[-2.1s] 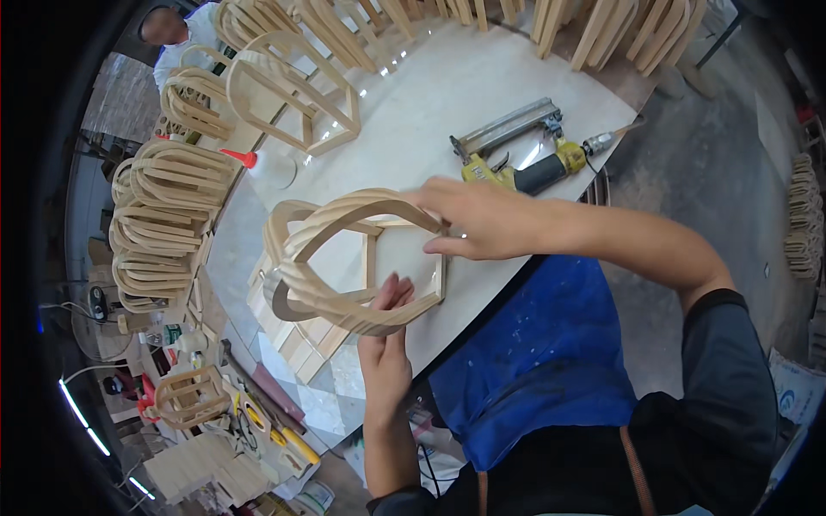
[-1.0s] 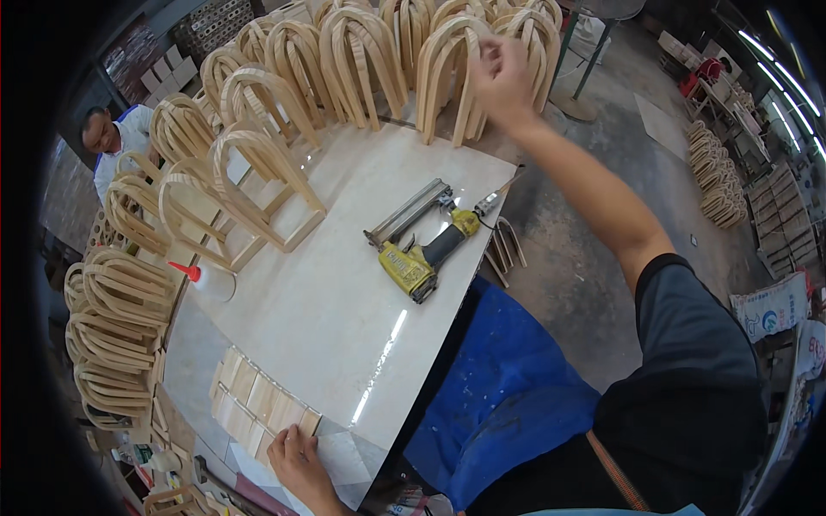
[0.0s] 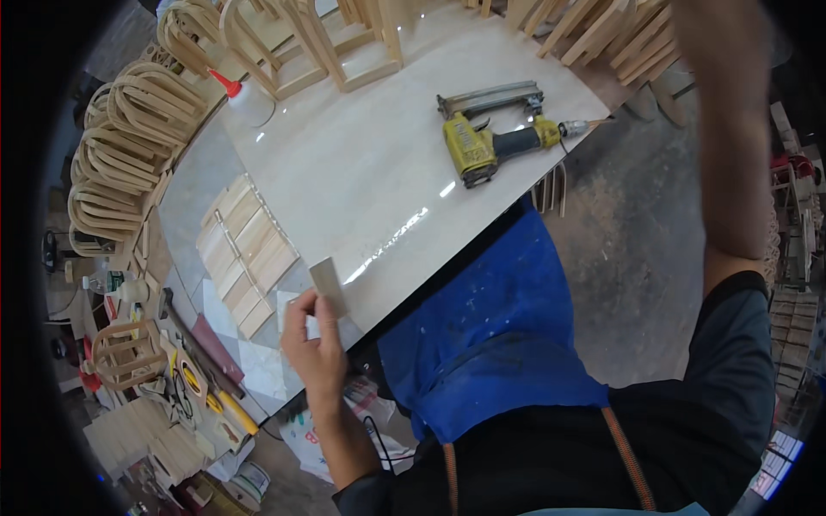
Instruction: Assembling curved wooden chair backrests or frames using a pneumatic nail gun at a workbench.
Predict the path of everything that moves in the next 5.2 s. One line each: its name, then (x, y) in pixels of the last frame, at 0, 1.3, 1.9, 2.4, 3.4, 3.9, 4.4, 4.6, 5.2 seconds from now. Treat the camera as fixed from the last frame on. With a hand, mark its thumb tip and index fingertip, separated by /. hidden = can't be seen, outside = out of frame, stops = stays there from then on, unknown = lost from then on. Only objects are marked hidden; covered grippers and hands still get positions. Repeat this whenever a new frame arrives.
double-arch wooden frame: hidden (248, 161) (221, 196) (233, 198) (245, 183) (242, 186) (243, 194) (239, 189) (238, 200)
yellow pneumatic nail gun: (474, 146) (474, 146) hidden hidden hidden hidden (564, 206) (465, 204) (455, 211)
short wooden slat: (328, 288) (457, 145) (403, 230) (403, 223) (396, 196) (387, 198) stops
left hand: (324, 299)/(321, 292) (399, 226)/(389, 213) (391, 244)/(375, 223) (387, 246)/(373, 220) (397, 239)/(385, 214) (385, 242)/(371, 218) (391, 240)/(377, 217) (387, 241)/(375, 217) (384, 242)/(371, 215)
right hand: outside (465, 150)/(465, 144) (413, 219)/(409, 214) (407, 213)/(404, 209) (449, 166)/(451, 160) unknown

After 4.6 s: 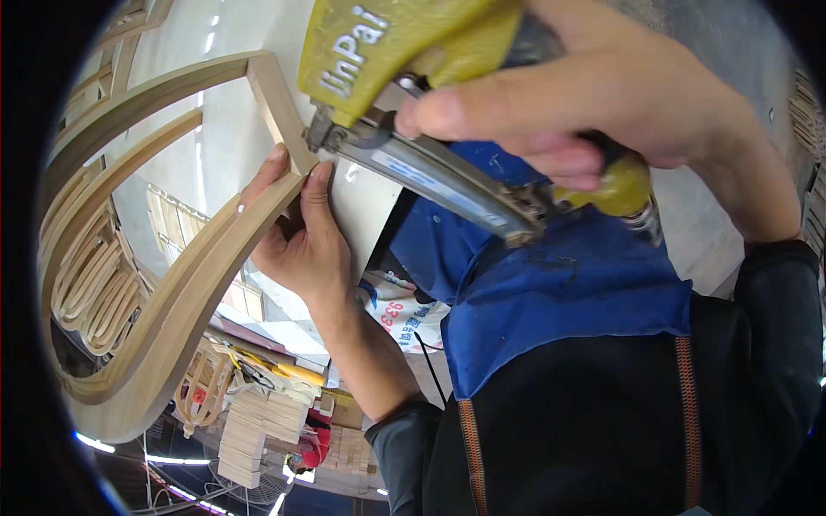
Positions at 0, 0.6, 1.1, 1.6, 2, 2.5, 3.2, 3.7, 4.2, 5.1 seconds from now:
double-arch wooden frame: (148, 239) (161, 237) (154, 244) (142, 243) (146, 247) (151, 257) (154, 257) (151, 265) (170, 268) (119, 254)
yellow pneumatic nail gun: (407, 52) (394, 65) (400, 63) (403, 58) outside (415, 137) (412, 81) (425, 121) outside hidden
short wooden slat: (279, 111) (278, 114) (277, 119) (277, 108) (300, 122) (303, 142) (292, 145) (296, 153) (318, 129) (249, 218)
left hand: (318, 167)/(278, 152) (314, 171)/(271, 154) (314, 175)/(276, 160) (309, 170)/(268, 153) (314, 235)/(266, 175) (280, 101)/(241, 66) (262, 92)/(246, 67) (264, 93)/(246, 66) (291, 203)/(266, 164) (259, 319)/(248, 313)
right hand: (428, 119)/(533, 151) (389, 91)/(457, 120) (392, 100)/(454, 130) (412, 134)/(424, 151) (643, 14)/outside (481, 69)/(442, 34) (420, 17)/outside (452, 54)/(453, 21) unknown

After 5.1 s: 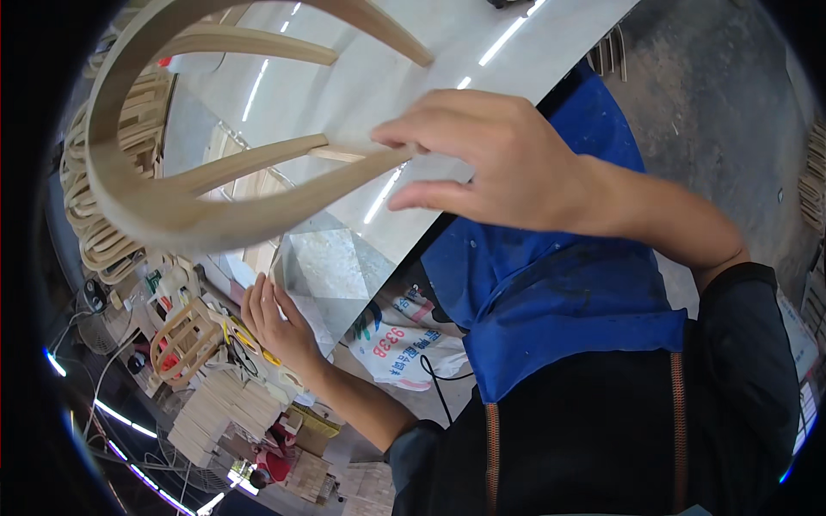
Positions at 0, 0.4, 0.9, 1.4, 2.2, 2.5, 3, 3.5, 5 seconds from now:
double-arch wooden frame: (213, 123) (225, 107) (272, 98) (270, 104) (229, 132) (248, 117) (268, 119) (268, 129) (241, 116)
yellow pneumatic nail gun: hidden hidden hidden hidden outside outside (553, 71) (529, 80) (563, 61)
short wooden slat: hidden (463, 222) hidden hidden (421, 96) (424, 90) (414, 85) (405, 93) (407, 94)
left hand: (275, 287)/(266, 278) (450, 230)/(438, 216) (422, 152)/(404, 124) (409, 154)/(386, 126) (434, 156)/(424, 149) (439, 152)/(426, 139) (426, 143)/(409, 127) (415, 151)/(398, 127) (364, 101)/(331, 53)
right hand: (401, 198)/(396, 146) (480, 216)/(452, 202) (461, 97)/(463, 89) (436, 119)/(433, 113) outside (594, 0)/outside (557, 116)/(535, 138) (535, 119)/(513, 146) (620, 34)/(638, 34)

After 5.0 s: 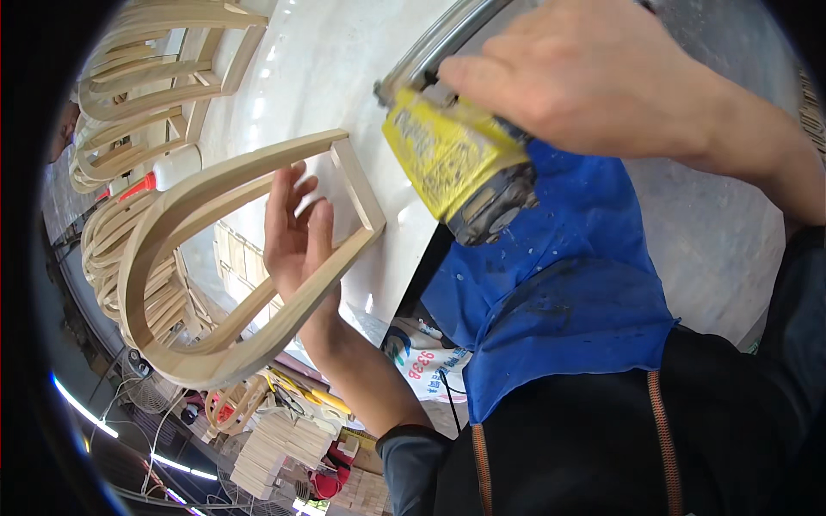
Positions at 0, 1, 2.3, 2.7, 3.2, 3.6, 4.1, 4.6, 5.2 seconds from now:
double-arch wooden frame: (232, 252) (245, 281) (246, 275) (240, 284) (254, 274) (271, 244) (219, 238) (229, 252) (247, 248)
yellow pneumatic nail gun: (452, 155) (451, 173) (449, 178) (452, 166) (349, 90) (349, 90) (349, 90) hidden hidden
short wooden slat: hidden hidden hidden hidden (356, 247) (320, 257) (310, 248) hidden hidden
short wooden slat: (357, 184) (362, 210) (362, 218) (364, 215) (362, 193) (358, 207) (282, 217) (286, 215) (300, 209)
short wooden slat: hidden hidden hidden hidden hidden hidden (318, 341) (333, 300) (368, 218)
left hand: (323, 205)/(284, 166) (333, 166)/(320, 143) (331, 165)/(317, 142) (328, 160)/(317, 136) (339, 248)/(321, 220) (303, 329)/(284, 325) (315, 345)/(314, 338) (352, 255)/(319, 251) (379, 224)/(347, 210)
right hand: (518, 82)/(542, 71) (456, 122)/(441, 101) (461, 118)/(461, 98) (464, 92)/(472, 69) (393, 101)/(294, 79) (317, 175)/(316, 153) (412, 299)/(382, 269) (395, 191)/(393, 191) (374, 196)/(377, 187)

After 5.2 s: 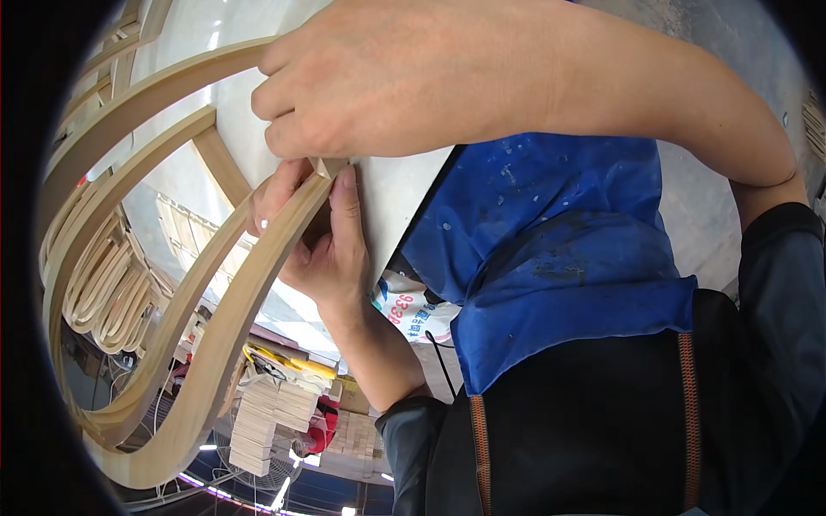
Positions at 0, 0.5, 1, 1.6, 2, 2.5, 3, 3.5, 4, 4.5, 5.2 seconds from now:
double-arch wooden frame: (161, 245) (159, 241) (156, 249) (160, 260) (169, 244) (158, 242) (147, 249) (164, 254) (159, 265) (163, 262) (167, 266)
yellow pneumatic nail gun: hidden hidden hidden (453, 41) (438, 46) (439, 44) (436, 37) (488, 42) (455, 126) (458, 132) (449, 134)
short wooden slat: (223, 168) (223, 160) (216, 164) (216, 181) (222, 166) (222, 165) (215, 170) (207, 157) hidden hidden hidden
short wooden slat: (329, 165) (332, 163) (307, 98) (302, 111) (299, 102) (297, 103) (292, 102) (306, 132) (309, 136) (314, 144) (314, 149)
left hand: (346, 168)/(299, 154) (354, 161)/(319, 151) (356, 163)/(318, 149) (344, 165)/(311, 142) (345, 162)/(306, 146) (337, 167)/(295, 145) (333, 167)/(293, 144) (252, 215)/(225, 166) (267, 90)/(250, 56) (265, 93)/(249, 66) unknown
right hand: (337, 129)/(341, 115) (328, 131)/(310, 124) unknown

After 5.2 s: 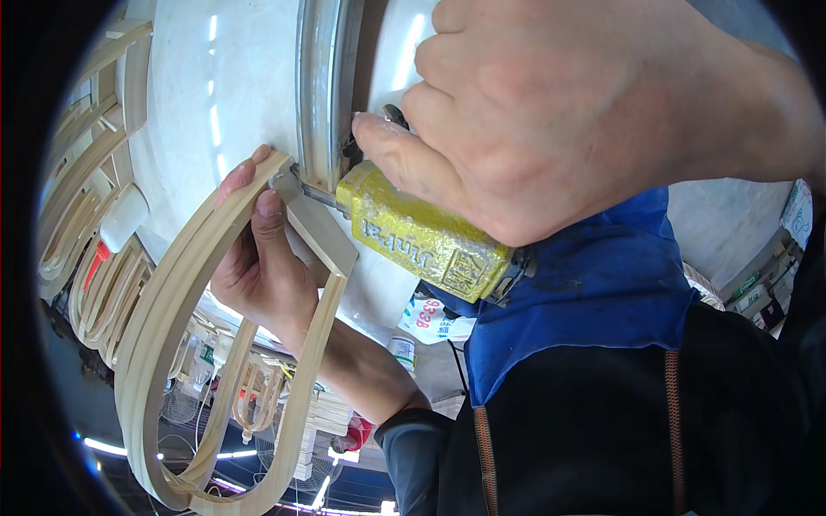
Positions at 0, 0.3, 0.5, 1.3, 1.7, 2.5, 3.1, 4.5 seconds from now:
double-arch wooden frame: (215, 330) (216, 331) (215, 332) (215, 313) (211, 307) (165, 316) (182, 322) (193, 332)
yellow pneumatic nail gun: (423, 232) (424, 231) (428, 230) (301, 17) (304, 32) (311, 67) hidden hidden
short wooden slat: hidden hidden hidden hidden (175, 272) (214, 280) (232, 274) (230, 269)
short wooden slat: hidden hidden hidden hidden (234, 288) (197, 235) (204, 227) (200, 228)
short wooden slat: (320, 228) (320, 230) (322, 233) (317, 208) (308, 254) hidden hidden hidden
short wooden slat: hidden hidden hidden hidden hidden (384, 310) (309, 204) (311, 232)
right hand: (487, 122)/(495, 84) (489, 116)/(498, 76) (487, 113)/(494, 76) outside (233, 241)/(206, 191) (404, 312)/(376, 290) (312, 174)/(295, 173) (312, 222)/(294, 217)

